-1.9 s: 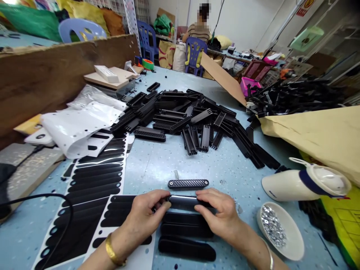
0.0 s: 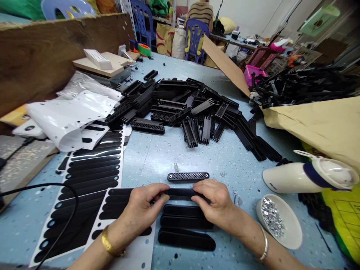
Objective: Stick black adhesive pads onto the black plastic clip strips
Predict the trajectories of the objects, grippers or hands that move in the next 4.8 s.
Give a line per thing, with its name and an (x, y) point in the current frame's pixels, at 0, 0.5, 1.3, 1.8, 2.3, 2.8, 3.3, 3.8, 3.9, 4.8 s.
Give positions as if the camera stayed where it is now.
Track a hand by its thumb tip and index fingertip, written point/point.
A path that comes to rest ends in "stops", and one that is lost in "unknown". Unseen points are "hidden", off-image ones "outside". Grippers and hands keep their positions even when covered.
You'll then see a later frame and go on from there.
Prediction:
black plastic clip strip: (181, 194) (182, 194) (182, 193) (182, 194) (181, 194) (186, 193) (187, 194) (188, 194) (189, 193) (192, 194)
left hand: (167, 195)/(172, 189) (167, 195)/(173, 190) (168, 193)/(172, 189) (168, 194)/(172, 189) (169, 194)/(172, 188) (154, 205)/(174, 192) (151, 203)/(173, 190) (155, 202)/(173, 189) (156, 202)/(174, 189) (166, 202)/(184, 194)
right hand: (194, 195)/(191, 193) (194, 195)/(190, 193) (195, 194)/(190, 192) (195, 194)/(190, 191) (194, 194)/(190, 193) (194, 195)/(191, 194) (194, 196)/(190, 195) (195, 196)/(195, 194) (196, 196)/(196, 194) (202, 196)/(203, 186)

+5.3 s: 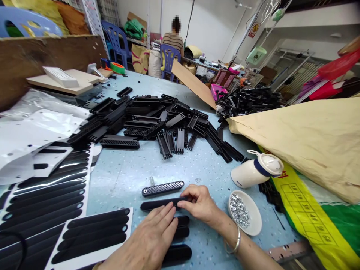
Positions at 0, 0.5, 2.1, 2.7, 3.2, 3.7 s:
black plastic clip strip: (164, 204) (165, 204) (160, 219) stops
white backing sheet with black pads: (90, 244) (90, 244) outside outside outside hidden
black adhesive pad: hidden hidden outside outside outside (176, 263)
left hand: (151, 246)/(183, 221) (156, 238)/(182, 222) outside outside outside unknown
right hand: (178, 205)/(180, 199) (180, 194)/(185, 206) (131, 265)/outside outside outside (180, 245)/(177, 227)

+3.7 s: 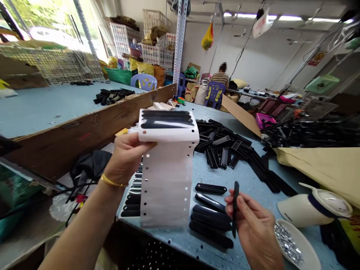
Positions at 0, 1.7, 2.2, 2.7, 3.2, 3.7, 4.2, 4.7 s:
white backing sheet with black pads: (168, 165) (151, 176) stops
black adhesive pad: (235, 208) hidden hidden hidden (225, 193) (220, 182) (213, 190) (211, 190)

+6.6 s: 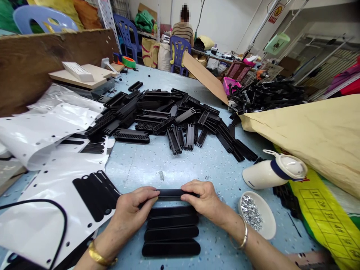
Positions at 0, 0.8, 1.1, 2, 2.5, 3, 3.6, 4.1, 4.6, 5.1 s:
black plastic clip strip: (172, 211) (172, 211) (172, 211) (171, 208) (170, 208) (170, 210) (170, 211) (169, 211) (168, 204) (163, 188)
black plastic clip strip: (170, 195) (174, 195) (176, 194) (172, 200) (172, 202) (173, 203) (172, 202) (171, 203) (172, 193) (183, 170)
black plastic clip strip: (172, 221) (172, 221) (172, 221) (172, 218) (169, 217) (168, 220) (168, 222) (168, 222) (167, 214) (168, 199)
black plastic clip strip: (172, 233) (172, 233) (172, 233) (172, 231) (166, 227) (167, 231) (168, 234) (168, 233) (166, 225) (158, 211)
black plastic clip strip: (171, 249) (171, 249) (171, 249) (172, 244) (168, 241) (165, 240) (171, 247) (171, 247) (168, 244) (169, 231)
left hand: (155, 196)/(161, 195) (156, 195)/(160, 194) (159, 195)/(160, 185) (163, 209)/(172, 197) unknown
right hand: (182, 197)/(178, 193) (202, 180)/(199, 179) (199, 184)/(196, 190) (174, 201)/(170, 205) (183, 242)/(194, 204) (185, 254)/(188, 207) (195, 255)/(192, 202) (192, 248)/(189, 204) (185, 200)/(194, 221) (189, 193)/(203, 195)

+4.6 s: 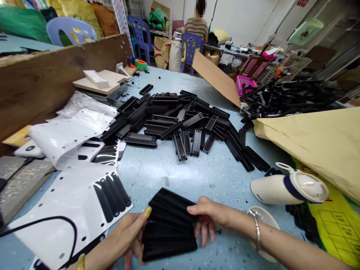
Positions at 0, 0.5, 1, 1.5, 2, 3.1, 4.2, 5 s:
black plastic clip strip: (172, 210) (168, 193) (168, 191) (169, 195) (173, 197) (174, 193) (174, 195) (173, 225)
black plastic clip strip: (175, 200) (188, 177) (187, 174) (173, 183) (175, 183) (175, 183) (174, 188) (175, 217)
black plastic clip strip: (170, 221) (172, 205) (172, 205) (172, 205) (173, 209) (171, 205) (172, 206) (169, 238)
black plastic clip strip: (168, 233) (162, 216) (160, 222) (160, 222) (160, 222) (163, 219) (171, 216) (168, 246)
black plastic clip strip: (169, 250) (172, 237) (172, 237) (172, 237) (172, 237) (173, 235) (170, 226) (166, 260)
left hand: (154, 208)/(153, 233) (151, 222)/(147, 209) (151, 193)/(163, 192) (158, 185)/(157, 192) (154, 199)/(158, 197) (140, 222)/(149, 214) (156, 188)/(164, 182) (106, 245)/(111, 227)
right hand: (187, 210)/(195, 231) (192, 202)/(207, 205) (195, 184)/(194, 183) (185, 184)/(179, 185) (193, 203)/(188, 201) (187, 251)/(189, 233) (195, 190)/(187, 188) (189, 247)/(186, 243)

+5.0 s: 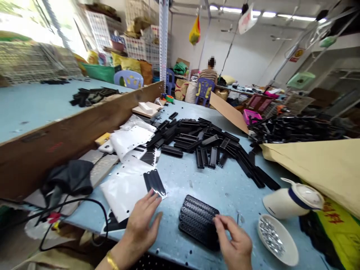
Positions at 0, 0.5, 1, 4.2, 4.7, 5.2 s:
white backing sheet with black pads: (130, 187) (126, 201) outside hidden hidden hidden
left hand: (159, 211)/(163, 198) (117, 234)/(128, 223) (143, 252)/(144, 244) outside outside outside
right hand: (216, 222)/(213, 220) (158, 224)/(147, 210) outside unknown

